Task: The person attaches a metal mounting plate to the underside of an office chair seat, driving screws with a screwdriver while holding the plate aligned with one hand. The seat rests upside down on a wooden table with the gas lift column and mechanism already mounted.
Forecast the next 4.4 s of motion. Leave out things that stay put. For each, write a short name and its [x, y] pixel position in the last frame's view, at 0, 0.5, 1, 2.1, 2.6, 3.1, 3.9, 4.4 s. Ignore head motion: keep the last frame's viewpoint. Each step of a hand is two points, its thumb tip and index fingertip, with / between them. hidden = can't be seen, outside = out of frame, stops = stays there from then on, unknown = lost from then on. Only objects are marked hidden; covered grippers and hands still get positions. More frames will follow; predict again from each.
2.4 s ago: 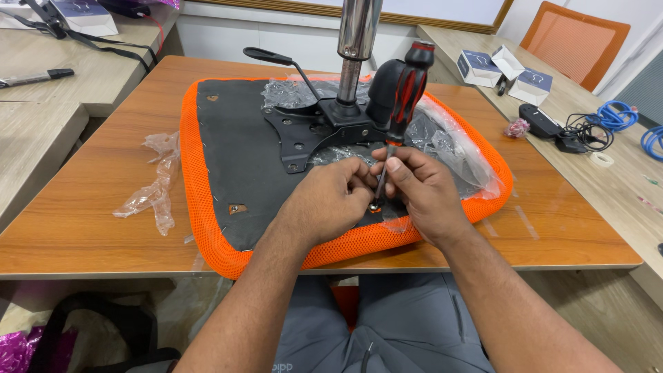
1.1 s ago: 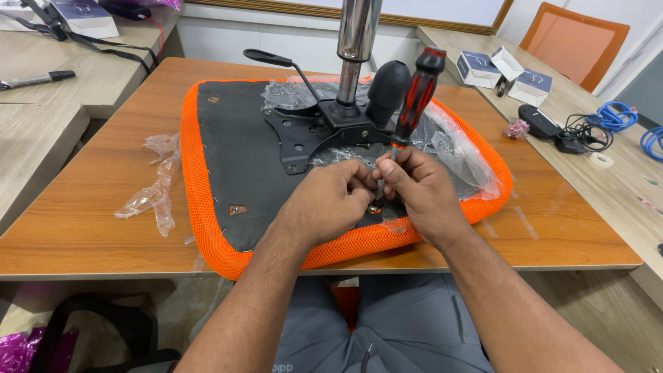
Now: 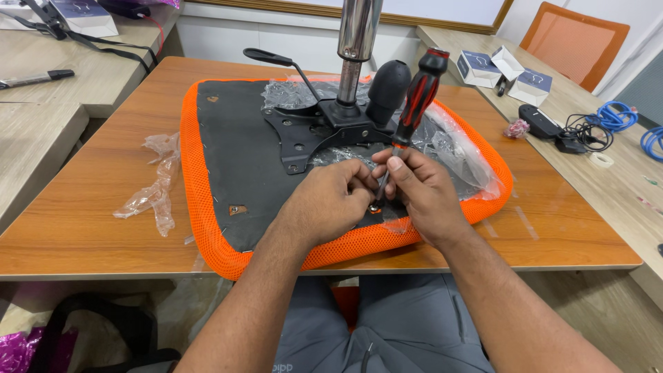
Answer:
left hand: [361, 193]/[370, 189] [361, 195]/[370, 191] [359, 195]/[367, 190] [365, 196]/[369, 187] [375, 203]/[371, 192] [373, 200]/[370, 189] stops
right hand: [393, 162]/[379, 162] [391, 162]/[379, 162] [389, 157]/[374, 159] [385, 166]/[377, 161] [381, 169]/[393, 169] [388, 165]/[381, 166] stops

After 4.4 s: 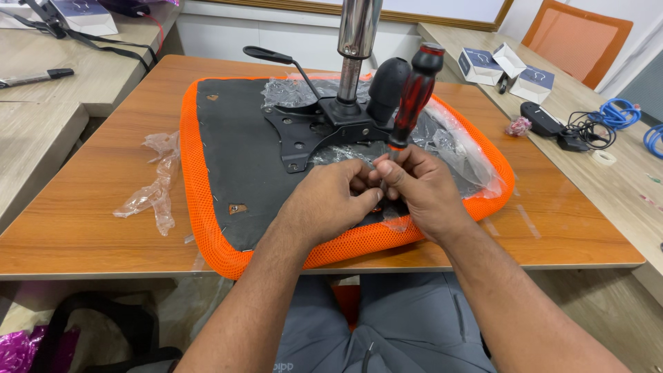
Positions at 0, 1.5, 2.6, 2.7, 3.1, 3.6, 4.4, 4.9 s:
red and black screwdriver: [405, 119] [408, 121] [412, 122] [412, 122] [408, 121] [402, 123] [407, 121] [390, 122]
left hand: [377, 194]/[371, 186] [376, 197]/[369, 188] [375, 196]/[369, 189] [376, 195]/[370, 189] [377, 193]/[370, 188] [378, 198]/[371, 189] [378, 201]/[369, 189] [380, 207]/[358, 203]

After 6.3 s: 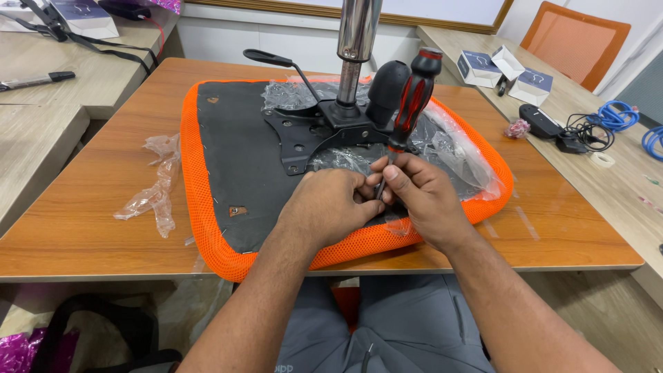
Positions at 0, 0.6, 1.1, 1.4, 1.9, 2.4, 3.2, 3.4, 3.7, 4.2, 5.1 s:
right hand: [389, 171]/[375, 169] [379, 176]/[391, 180] [388, 172]/[375, 168] [380, 176]/[386, 177] [389, 173]/[374, 167] [390, 170]/[376, 167] [387, 172]/[381, 173] [383, 173]/[393, 174] [390, 168]/[382, 169] [385, 171]/[386, 173] [381, 109]/[389, 129]

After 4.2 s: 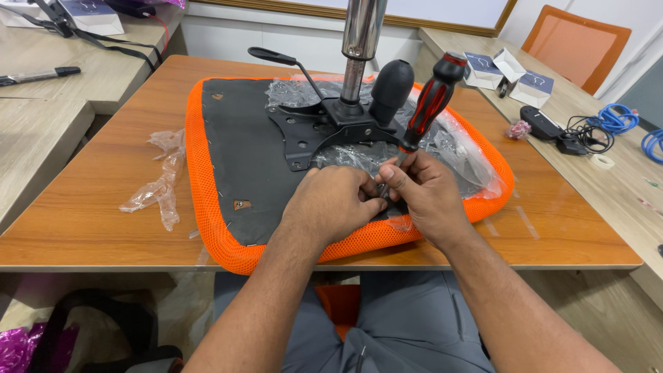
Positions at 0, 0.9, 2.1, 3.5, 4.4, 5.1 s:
red and black screwdriver: [420, 125] [412, 126] [432, 136] [424, 125] [394, 122] [405, 122]
right hand: [387, 168]/[388, 171] [385, 106]/[392, 126] [435, 96]/[439, 105] [392, 150]/[386, 169] [376, 181]/[374, 177] [381, 178]/[379, 177]

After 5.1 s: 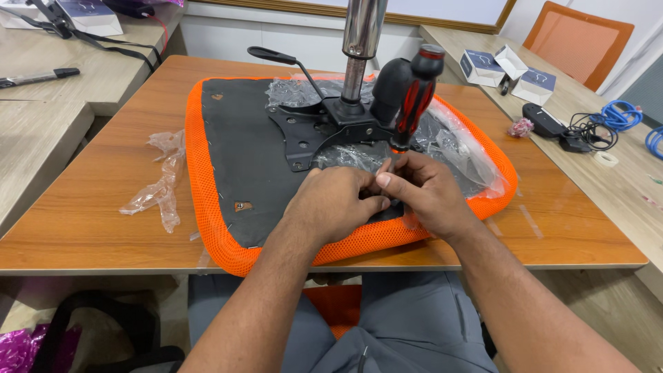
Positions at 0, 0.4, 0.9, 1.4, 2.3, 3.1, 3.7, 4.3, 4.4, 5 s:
red and black screwdriver: [407, 122] [415, 122] [417, 121] [409, 119] [419, 120] [430, 128] [460, 167] [466, 137] [464, 134] [444, 133]
left hand: [388, 202]/[373, 197] [388, 202]/[375, 201] [389, 198]/[378, 197] [385, 180]/[391, 181] [396, 181]/[396, 175] [393, 188]/[400, 186] [392, 209]/[388, 182] [391, 200]/[379, 186] [386, 196]/[379, 166] [381, 211]/[378, 202]
right hand: [383, 179]/[381, 178] [388, 170]/[383, 173] [387, 170]/[379, 162] [390, 167]/[374, 154] [394, 164]/[373, 149] [397, 161]/[373, 159] [397, 166]/[376, 162] [421, 153]/[406, 159] [417, 157]/[402, 162] [405, 143]/[409, 178]

